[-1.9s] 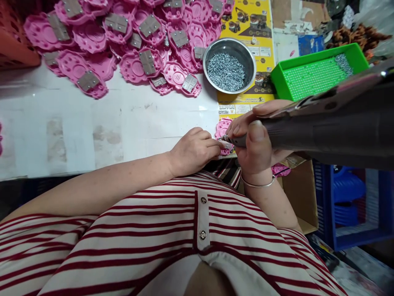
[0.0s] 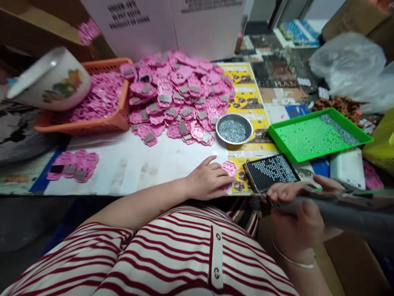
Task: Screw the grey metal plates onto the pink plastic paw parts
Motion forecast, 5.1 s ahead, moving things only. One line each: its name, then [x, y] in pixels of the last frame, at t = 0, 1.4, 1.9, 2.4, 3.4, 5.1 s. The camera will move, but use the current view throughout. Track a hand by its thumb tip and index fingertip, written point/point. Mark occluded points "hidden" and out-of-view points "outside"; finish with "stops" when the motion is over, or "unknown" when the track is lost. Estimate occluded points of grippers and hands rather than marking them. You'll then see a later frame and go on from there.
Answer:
grey electric screwdriver: [332, 209] hidden hidden hidden [329, 216] [287, 180]
pink paw part with grey plate: [86, 166] [89, 153] [94, 154] [164, 172] [230, 177] [232, 179]
pink paw part with grey plate: [73, 165] [45, 159] [48, 161] [136, 177] [222, 170] [219, 163]
pink paw part with dark plate: [59, 166] [23, 162] [23, 163] [119, 171] [210, 163] [204, 160]
left hand: [228, 189]/[234, 177] [98, 158]/[98, 143] [106, 158]/[105, 144] [169, 177]/[171, 160] [229, 191]/[232, 168] [232, 185]/[232, 181]

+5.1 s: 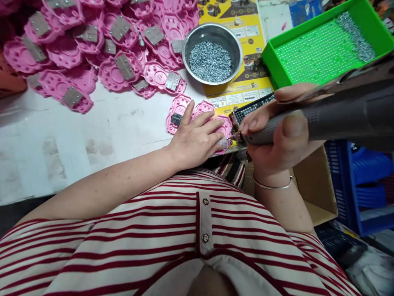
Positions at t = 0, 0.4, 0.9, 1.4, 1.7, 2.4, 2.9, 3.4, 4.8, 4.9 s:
grey electric screwdriver: [320, 120] [328, 115] [342, 131] [337, 124] [333, 123] [347, 118] [391, 102] [373, 98] [327, 142] [325, 142]
pink paw part with grey plate: [203, 116] [198, 114] [202, 118] [203, 117] [201, 117] [200, 116] [208, 114] [210, 111] [202, 121] [202, 121]
right hand: [274, 118]/[271, 88] [285, 119]/[279, 86] [324, 123]/[312, 92] [297, 127]/[294, 93] [290, 133]/[287, 93] [304, 122]/[301, 81] [370, 80]/[367, 62] [348, 90]/[349, 62] [299, 141]/[294, 108] [294, 145]/[289, 109]

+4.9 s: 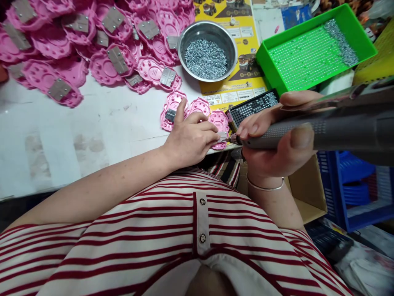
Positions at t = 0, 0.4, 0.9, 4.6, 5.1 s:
grey electric screwdriver: [317, 132] [316, 132] [315, 125] hidden [331, 143]
left hand: [218, 139]/[221, 141] [220, 139]/[221, 141] [217, 136]/[218, 140] [228, 148]/[224, 147] [216, 147]/[213, 147]
right hand: [288, 135]/[283, 101] [291, 127]/[282, 96] [262, 135]/[258, 105] unknown

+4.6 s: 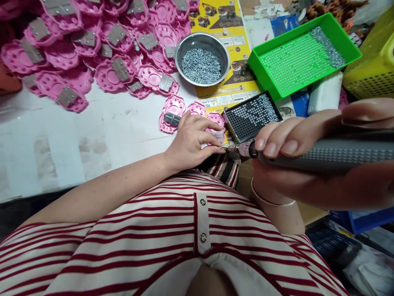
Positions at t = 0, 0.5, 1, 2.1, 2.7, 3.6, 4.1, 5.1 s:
grey electric screwdriver: hidden [303, 134] hidden [299, 149] [288, 124] [282, 97] [291, 90] hidden
left hand: [224, 148]/[220, 147] [213, 147]/[210, 147] [215, 145]/[212, 146] [221, 152]/[214, 148] [215, 149]/[208, 149] [214, 146]/[210, 150] [214, 147]/[213, 149] [220, 157]/[210, 151]

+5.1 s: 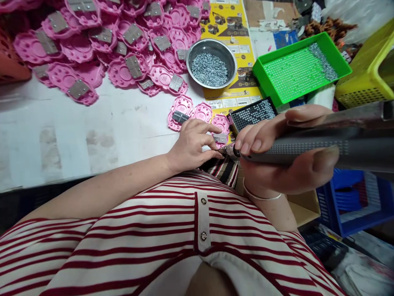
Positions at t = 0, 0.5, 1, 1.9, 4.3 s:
grey electric screwdriver: [314, 146] [302, 132] [323, 149] [330, 148] [317, 130]
pink paw part with grey plate: [201, 118] [201, 117] [213, 130] [220, 129] [222, 130]
pink paw part with dark plate: [180, 113] [179, 111] [182, 110] [204, 120] hidden
left hand: [224, 157]/[214, 150] [203, 135]/[206, 117] [216, 143]/[207, 128] [218, 146]/[219, 130] [220, 138]/[223, 136]

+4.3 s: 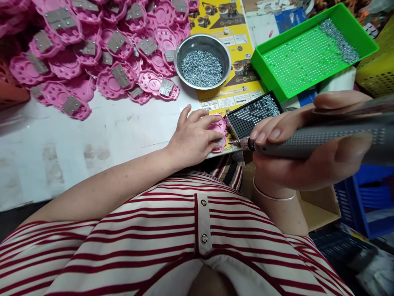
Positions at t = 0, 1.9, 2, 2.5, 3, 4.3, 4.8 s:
grey electric screwdriver: [320, 140] [303, 119] [302, 119] [324, 122] [371, 120] [314, 144] [306, 135]
left hand: [218, 141]/[221, 139] [221, 141]/[219, 138] [221, 141]/[220, 138] [221, 142]/[219, 138] [220, 144]/[218, 140] [219, 151]/[214, 135] [217, 148]/[216, 135]
right hand: [335, 125]/[313, 98] [270, 116]/[265, 88] [274, 120]/[273, 91] [324, 118]/[307, 83] [354, 105]/[355, 82] [298, 151]/[289, 114] [269, 145]/[267, 108]

